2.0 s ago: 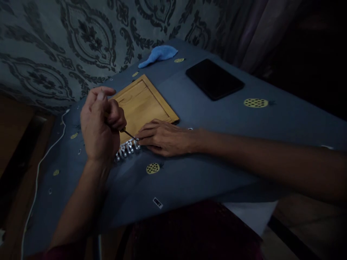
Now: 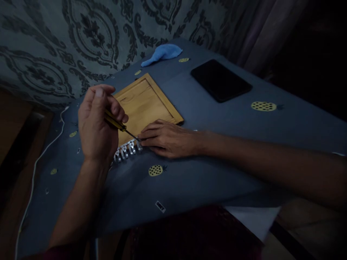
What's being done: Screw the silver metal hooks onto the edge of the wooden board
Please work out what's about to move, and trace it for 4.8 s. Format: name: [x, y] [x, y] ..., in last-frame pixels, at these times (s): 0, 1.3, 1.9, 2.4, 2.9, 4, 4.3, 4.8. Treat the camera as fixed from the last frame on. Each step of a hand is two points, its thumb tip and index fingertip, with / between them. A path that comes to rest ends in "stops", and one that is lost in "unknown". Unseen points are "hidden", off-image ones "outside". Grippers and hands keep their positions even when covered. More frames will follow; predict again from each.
yellow and black screwdriver: [120, 126] [120, 128] [120, 128] [122, 133] [119, 131] [122, 128] [106, 124] [115, 128]
left hand: [104, 84]/[114, 94] [99, 74]/[114, 96] [105, 80]/[114, 99] [112, 90]/[120, 111] [101, 81]/[117, 104] [113, 86]/[119, 111] [68, 79]/[94, 96] [84, 85]/[105, 101]

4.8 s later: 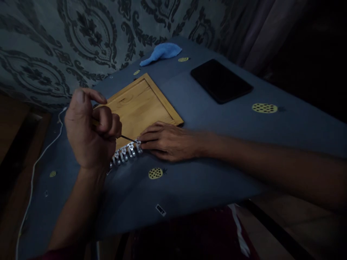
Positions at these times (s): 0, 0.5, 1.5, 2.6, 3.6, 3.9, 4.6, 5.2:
yellow and black screwdriver: [114, 133] [119, 133] [122, 135] [88, 143] [115, 133] [120, 131] [124, 129] [95, 138]
left hand: [80, 89]/[103, 106] [102, 88]/[111, 107] [119, 105]/[115, 98] [55, 119]/[56, 122] [100, 103]/[103, 106] [115, 100]/[111, 97] [124, 103]/[122, 101] [66, 116]/[76, 121]
right hand: [149, 151]/[139, 150] [150, 151]/[140, 151] [150, 152]/[139, 151] [150, 147]/[137, 146] [150, 150]/[136, 148] [149, 150]/[137, 147] [150, 150]/[137, 146] [150, 138]/[140, 139]

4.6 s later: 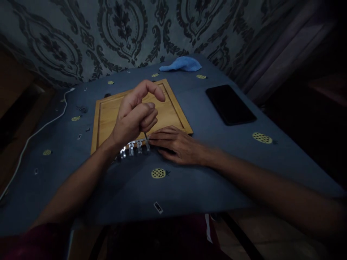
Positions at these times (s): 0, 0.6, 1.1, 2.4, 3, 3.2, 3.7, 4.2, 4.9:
yellow and black screwdriver: [144, 126] [108, 126] [114, 143] stops
silver metal hook: [82, 108] [82, 108] [82, 108] [82, 108] [82, 108] [82, 108] [82, 108] [82, 108] [77, 118]
left hand: [161, 103]/[159, 102] [86, 98]/[95, 106] [90, 123]/[87, 118] [86, 118]/[84, 113] [85, 122]/[85, 117] [88, 118]/[87, 114] [89, 113]/[89, 109] [87, 118]/[86, 113] [86, 122]/[83, 117]
right hand: [158, 151]/[146, 144] [160, 140]/[150, 138] [170, 122]/[163, 120] [177, 130]/[168, 123] [176, 125]/[168, 123] stops

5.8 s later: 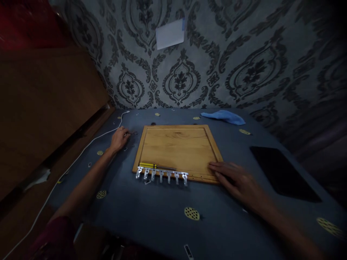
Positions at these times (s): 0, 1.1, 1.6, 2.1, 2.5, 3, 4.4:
silver metal hook: [128, 134] [201, 204] [214, 213] [221, 200] [217, 188] [207, 182] [200, 180]
left hand: [133, 134]/[131, 130] [197, 189]/[196, 180] [207, 191]/[201, 186] [195, 181]/[195, 176] [199, 190]/[197, 176] [199, 189]/[195, 177] [196, 191]/[191, 177]
right hand: [217, 173]/[207, 167] [201, 212]/[199, 202] [207, 217]/[203, 217] [215, 205]/[211, 209] [208, 191]/[206, 195] [200, 187]/[199, 194] [197, 185]/[203, 198]

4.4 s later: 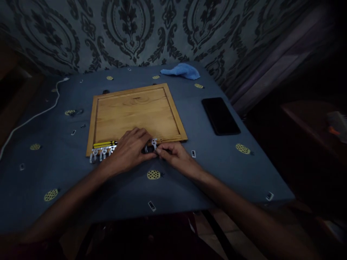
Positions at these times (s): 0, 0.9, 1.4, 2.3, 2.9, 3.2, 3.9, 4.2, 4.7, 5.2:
right hand: [155, 149]/[161, 159] [165, 153]/[151, 145] [167, 154]/[151, 146] [167, 152]/[152, 147] [166, 153]/[153, 147] [166, 153]/[153, 148] [167, 153]/[151, 148] [166, 153]/[151, 148] [165, 153]/[152, 148] [168, 152]/[154, 144]

